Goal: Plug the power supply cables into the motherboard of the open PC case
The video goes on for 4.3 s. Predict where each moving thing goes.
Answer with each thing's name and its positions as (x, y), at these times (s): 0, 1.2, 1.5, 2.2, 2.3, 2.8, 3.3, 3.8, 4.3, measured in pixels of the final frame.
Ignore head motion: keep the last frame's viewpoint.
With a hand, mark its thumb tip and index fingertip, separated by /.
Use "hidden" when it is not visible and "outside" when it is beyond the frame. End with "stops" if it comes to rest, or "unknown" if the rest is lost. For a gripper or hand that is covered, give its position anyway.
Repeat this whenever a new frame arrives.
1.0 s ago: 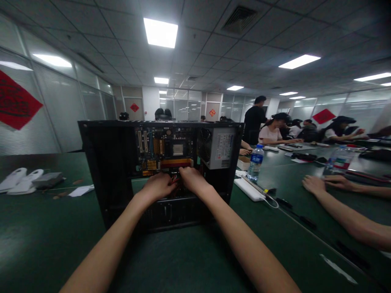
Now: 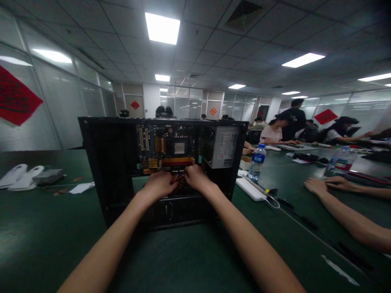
multicolored power cable bundle with black connector: (180, 180) (182, 179) (177, 178) (178, 177) (179, 178) (178, 178) (177, 184) (175, 189) (176, 189)
left hand: (178, 182)/(170, 187) (180, 179)/(172, 185) (174, 172)/(174, 173) (173, 172)/(175, 174) (173, 172)/(175, 174) (176, 175)/(176, 174) (172, 182)/(178, 179) stops
right hand: (187, 174)/(186, 175) (187, 173)/(185, 174) (187, 173)/(186, 174) (187, 173)/(186, 174) (187, 173)/(186, 174) (181, 168)/(180, 169) (175, 181)/(166, 171) (172, 179)/(169, 169) (173, 178)/(170, 169)

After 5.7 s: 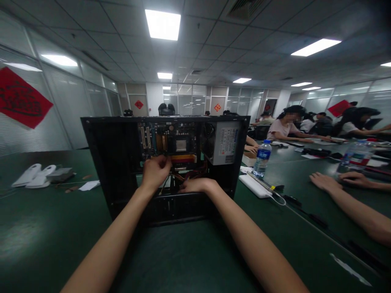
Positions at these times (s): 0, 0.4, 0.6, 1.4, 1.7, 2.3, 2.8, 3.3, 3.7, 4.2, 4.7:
multicolored power cable bundle with black connector: (177, 175) (177, 174) (178, 177) (179, 169) (177, 169) (174, 177) (180, 170) (181, 163) (178, 167) (179, 165) (180, 164)
left hand: (169, 160)/(165, 171) (171, 162)/(169, 171) (172, 163)/(168, 172) (176, 160)/(177, 162) (171, 164)/(170, 164) (176, 159)/(173, 158) (178, 182)/(182, 151) (176, 169)/(178, 146) (174, 175)/(177, 146) (177, 177)/(181, 142) (176, 172)/(182, 147)
right hand: (179, 196)/(182, 199) (182, 188)/(184, 188) (183, 197)/(184, 198) (182, 148)/(182, 157) (183, 146)/(181, 156) (167, 169)/(167, 175) (175, 163)/(176, 165) (178, 157)/(178, 162) (174, 161)/(167, 148) (172, 171)/(162, 154) (175, 162)/(169, 142)

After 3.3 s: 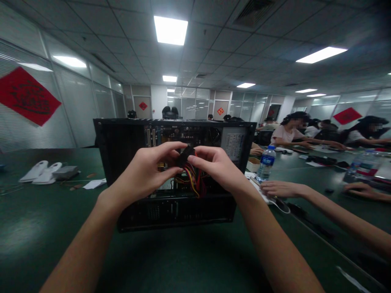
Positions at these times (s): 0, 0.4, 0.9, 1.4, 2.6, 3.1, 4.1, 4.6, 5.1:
multicolored power cable bundle with black connector: (189, 165) (186, 169) (186, 167) (187, 166) (186, 170) (183, 178) stops
left hand: (183, 171)/(185, 148) (181, 177)/(185, 149) (183, 179)/(188, 145) (183, 173)/(189, 149) (179, 164)/(179, 162) (179, 172)/(181, 171) (178, 175)/(181, 173) stops
right hand: (187, 159)/(185, 164) (183, 163)/(175, 150) (180, 172)/(170, 155) (182, 164)/(176, 144) (189, 162)/(184, 160) (192, 175)/(189, 173) stops

